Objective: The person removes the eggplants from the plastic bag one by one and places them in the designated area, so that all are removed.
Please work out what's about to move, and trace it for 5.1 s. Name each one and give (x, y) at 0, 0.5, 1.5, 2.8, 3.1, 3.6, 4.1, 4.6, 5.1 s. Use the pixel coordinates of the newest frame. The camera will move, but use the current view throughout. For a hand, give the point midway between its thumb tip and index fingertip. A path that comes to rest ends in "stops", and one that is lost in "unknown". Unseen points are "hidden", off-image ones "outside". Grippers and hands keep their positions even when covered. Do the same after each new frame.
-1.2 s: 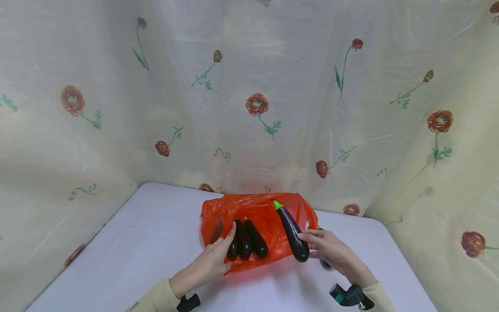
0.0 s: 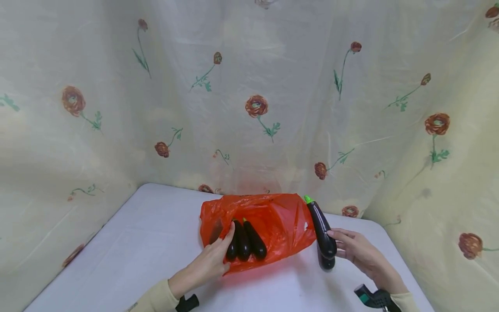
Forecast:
dark purple eggplant: (322, 231) (338, 229) (344, 241) (343, 249) (344, 249) (340, 250) stops
right hand: (327, 226) (342, 228) (348, 237) (349, 244) (349, 244) (349, 245) (349, 244) (353, 239) (353, 234)

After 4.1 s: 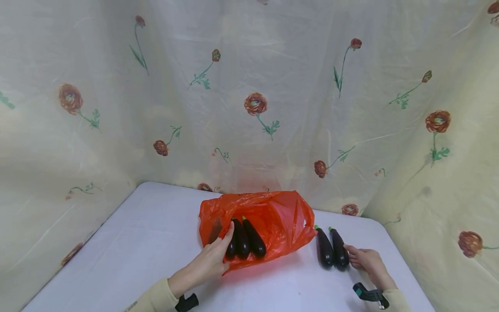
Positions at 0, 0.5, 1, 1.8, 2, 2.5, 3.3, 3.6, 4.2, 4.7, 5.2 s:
right hand: (349, 243) (353, 238) (352, 232) (343, 221) (340, 218) (327, 213) (313, 205) (305, 203) (290, 202) (278, 207) (272, 212)

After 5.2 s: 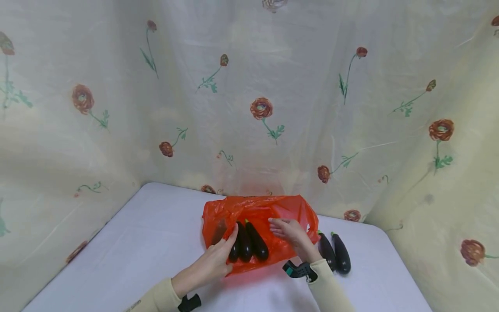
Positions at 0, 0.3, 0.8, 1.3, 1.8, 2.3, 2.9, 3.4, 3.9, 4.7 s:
dark purple eggplant: (258, 242) (258, 242) (258, 242) (258, 242) (257, 242) (258, 241) (261, 237) (263, 236) (265, 237) (274, 236)
right hand: (275, 215) (270, 219) (266, 227) (264, 233) (261, 234) (263, 235) (267, 231) (270, 229) (272, 229) (280, 227)

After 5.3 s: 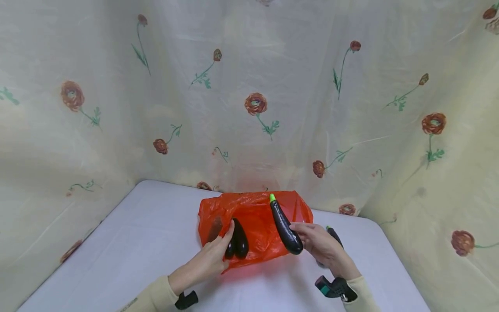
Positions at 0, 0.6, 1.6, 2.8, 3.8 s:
dark purple eggplant: (285, 227) (304, 228) (332, 230) (352, 240) (355, 249)
right hand: (292, 220) (310, 220) (334, 224) (355, 234) (359, 242)

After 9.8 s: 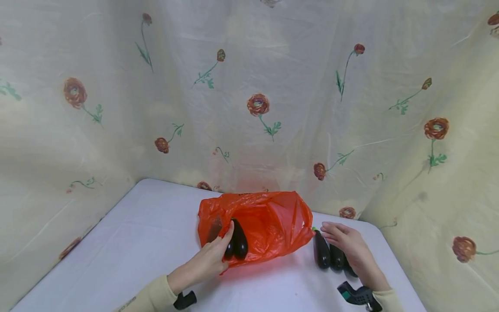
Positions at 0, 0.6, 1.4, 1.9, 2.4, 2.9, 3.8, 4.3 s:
left hand: (241, 237) (240, 237) (240, 237) (240, 236) (239, 232) (238, 223) (237, 220) (241, 234)
right hand: (324, 219) (309, 212) (294, 207) (281, 207) (267, 210) (257, 216) (248, 230) (247, 235)

